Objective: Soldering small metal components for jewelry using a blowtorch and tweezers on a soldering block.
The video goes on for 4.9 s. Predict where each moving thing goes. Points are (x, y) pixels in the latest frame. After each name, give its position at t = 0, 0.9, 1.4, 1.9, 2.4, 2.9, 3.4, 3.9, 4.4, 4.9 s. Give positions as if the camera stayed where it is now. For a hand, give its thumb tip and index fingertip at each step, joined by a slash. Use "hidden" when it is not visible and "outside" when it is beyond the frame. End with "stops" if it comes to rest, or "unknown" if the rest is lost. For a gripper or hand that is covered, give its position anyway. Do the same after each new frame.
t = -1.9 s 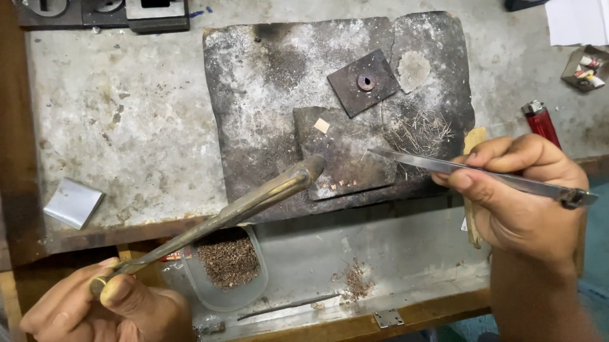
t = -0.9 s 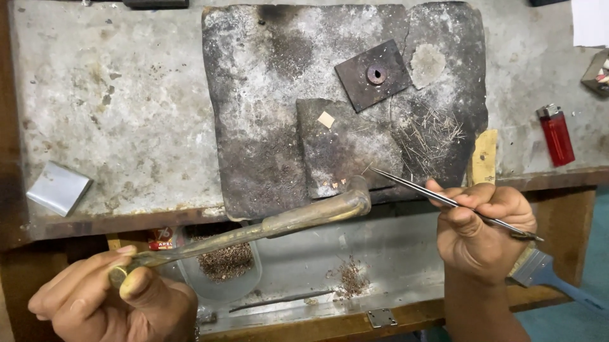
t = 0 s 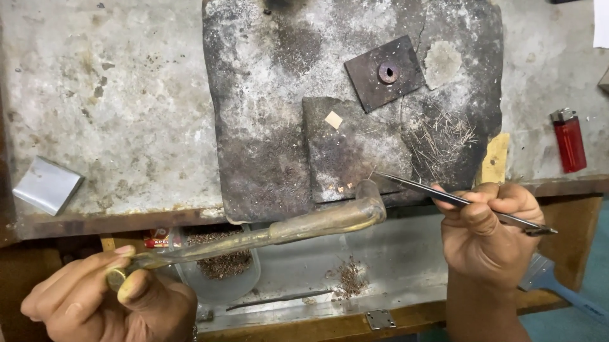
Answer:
brass blowtorch: (257, 237) (253, 249) (257, 247) (257, 248) (251, 245) (228, 235) (216, 241) (218, 234) (212, 234) (238, 219)
steel tweezers: (464, 203) (463, 204) (463, 204) (463, 204) (463, 204) (463, 205) (420, 286) (517, 190) (497, 153) (489, 220)
left hand: (125, 272)/(113, 265) (118, 266)/(106, 259) (127, 272)/(112, 256) (124, 271)/(107, 258) (114, 272)/(94, 265) (81, 288)/(76, 272) (74, 308)/(60, 292) (64, 295)/(59, 282) (54, 300)/(52, 281) (113, 265)/(106, 262)
right hand: (475, 209)/(491, 206) (472, 213)/(490, 207) (473, 212)/(490, 208) (473, 212)/(490, 208) (473, 212)/(490, 209) (477, 213)/(494, 208) (402, 286)/(422, 288) (492, 205)/(552, 193) (464, 166)/(504, 151) (476, 223)/(516, 223)

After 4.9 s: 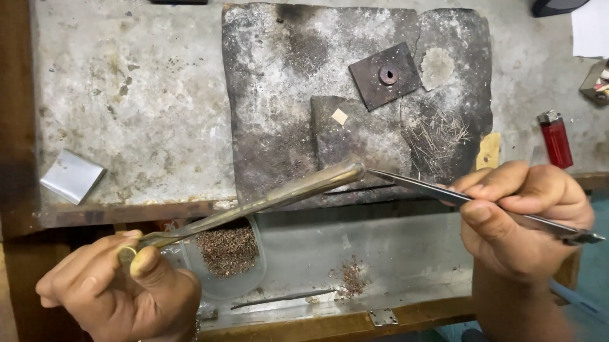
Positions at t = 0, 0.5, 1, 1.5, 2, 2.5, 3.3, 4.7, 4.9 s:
brass blowtorch: (249, 208) (252, 223) (261, 230) (261, 235) (262, 236) (263, 236) (262, 239) (251, 234) (227, 229)
steel tweezers: (481, 206) (452, 200) (447, 204) stops
thin wire pin: hidden (379, 157) (366, 173) stops
left hand: (137, 245)/(127, 246) (131, 254)/(128, 252) (135, 250)/(121, 246) (137, 255)/(118, 246) (141, 252)/(121, 245) (140, 250)/(126, 247) (137, 253)/(118, 249) (133, 258)/(109, 247) (102, 265)/(87, 254)
right hand: (469, 209)/(504, 207) (457, 206)/(480, 211) (454, 217)/(473, 208) (458, 213)/(473, 209) stops

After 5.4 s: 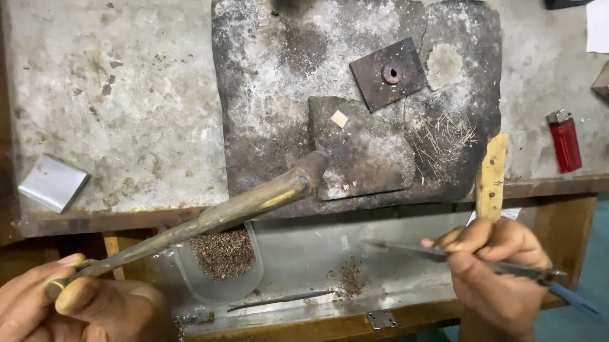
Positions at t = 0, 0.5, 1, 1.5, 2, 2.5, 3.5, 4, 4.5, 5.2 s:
brass blowtorch: (202, 224) (202, 214) (208, 217) (215, 213) (212, 213) (210, 212) (235, 220) (243, 221) (245, 226) (248, 229)
steel tweezers: (462, 259) (447, 284) (527, 235) (509, 222) (549, 204) (547, 203) (469, 215) (451, 211) stops
left hand: (66, 285)/(48, 279) (66, 286)/(50, 273) (71, 288)/(62, 264) (78, 282)/(74, 260) (79, 282)/(77, 255) (80, 282)/(74, 255) (102, 268)/(82, 262) (113, 260)/(106, 259) (108, 257)/(103, 255) (105, 264)/(97, 258)
right hand: (462, 263)/(481, 261) (427, 291)/(450, 286) (495, 227)/(539, 242) (477, 212)/(513, 231) (519, 186)/(564, 216) (517, 186)/(564, 214) (464, 221)/(499, 222) (452, 214)/(476, 220) (456, 214)/(476, 213) (458, 215)/(477, 214)

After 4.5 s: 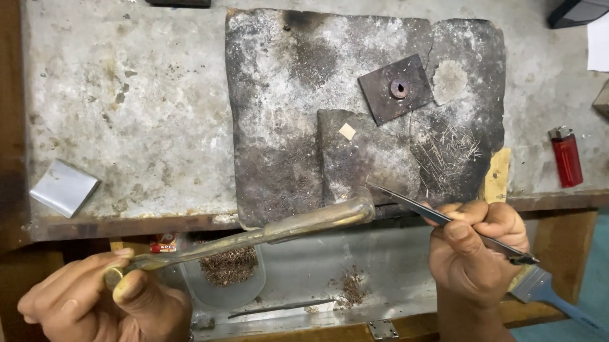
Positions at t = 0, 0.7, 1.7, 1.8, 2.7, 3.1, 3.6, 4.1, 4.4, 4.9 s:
brass blowtorch: (253, 237) (256, 240) (256, 250) (256, 250) (259, 249) (259, 248) (260, 249) (258, 249) (241, 242) (217, 232)
steel tweezers: (453, 224) (452, 224) (450, 225) (450, 225) (450, 225) (450, 225) (451, 224) (450, 224) (450, 224) (459, 279)
thin wire pin: (367, 183) (369, 185) (367, 186) (366, 186) (368, 186) (368, 186) (369, 186) (368, 186) (368, 186) (368, 250)
left hand: (122, 266)/(115, 264) (120, 273)/(110, 267) (124, 270)/(110, 262) (128, 267)/(116, 260) (121, 264)/(120, 262) (123, 264)/(123, 263) (128, 261)/(125, 262) (127, 270)/(112, 263) (98, 272)/(91, 266) (75, 285)/(60, 278)
right hand: (459, 229)/(478, 230) (461, 231)/(480, 231) (457, 235)/(477, 232) (457, 236)/(477, 231) (460, 234)/(478, 231) (459, 233)/(479, 231) (460, 235)/(480, 231) (459, 234)/(479, 231) (460, 234)/(480, 231) (461, 288)/(489, 287)

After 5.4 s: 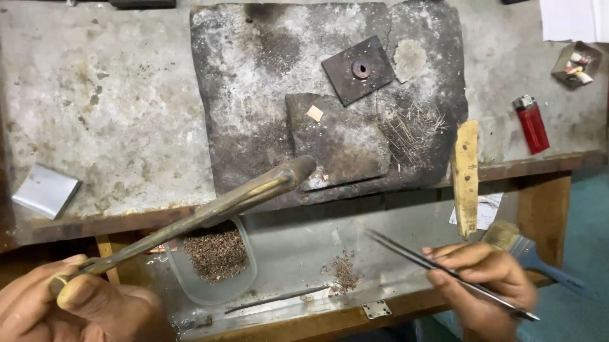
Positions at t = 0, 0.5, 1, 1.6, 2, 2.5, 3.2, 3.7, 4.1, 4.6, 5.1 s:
brass blowtorch: (198, 219) (198, 213) (201, 209) (219, 191) (225, 191) (226, 195) (223, 198) (224, 199) (224, 199) (224, 206) (225, 207)
steel tweezers: (447, 274) (474, 219) (477, 211) (430, 181) (415, 177) stops
thin wire pin: hidden hidden hidden (343, 133) (338, 125) (337, 125) (335, 125) (331, 127) (332, 128) (339, 123) (334, 128)
left hand: (63, 283)/(50, 281) (69, 274)/(59, 263) (76, 268)/(63, 265) (109, 246)/(100, 248) (118, 239)/(108, 243) (113, 245)/(116, 249) (100, 253)/(96, 255) (102, 249)/(99, 252) (102, 250)/(92, 254) (101, 256)/(90, 252) (99, 253)/(88, 250)
right hand: (430, 279)/(458, 278) (452, 221)/(486, 232) (456, 208)/(488, 226) (435, 181)/(465, 193) (415, 178)/(447, 193) (416, 178)/(445, 194) (418, 181)/(447, 194) (411, 182)/(438, 193) (415, 180)/(440, 193) (427, 178)/(455, 196) (417, 180)/(446, 197)

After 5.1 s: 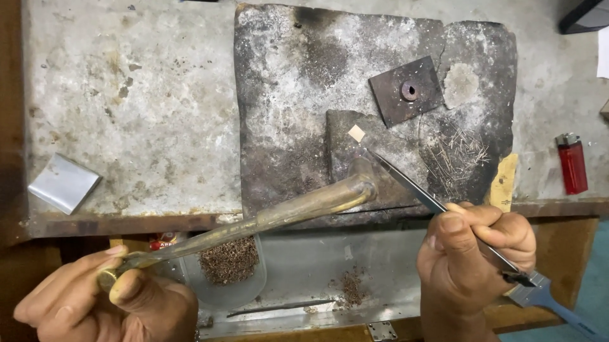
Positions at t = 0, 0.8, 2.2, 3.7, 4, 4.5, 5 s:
brass blowtorch: (249, 226) (249, 225) (237, 252) (251, 263) (253, 261) (249, 261) (208, 243)
steel tweezers: (449, 216) (448, 217) (456, 229) (446, 231) stops
thin wire pin: (366, 148) (364, 151) (371, 186) (364, 192) stops
left hand: (119, 272)/(105, 262) (124, 275)/(107, 260) (99, 282)/(81, 267) (105, 293)/(84, 282) (109, 288)/(87, 280) (99, 295)/(85, 280) (59, 297)/(50, 287)
right hand: (450, 216)/(482, 239) (447, 217)/(473, 240) (465, 234)/(485, 236) (455, 243)/(477, 240) stops

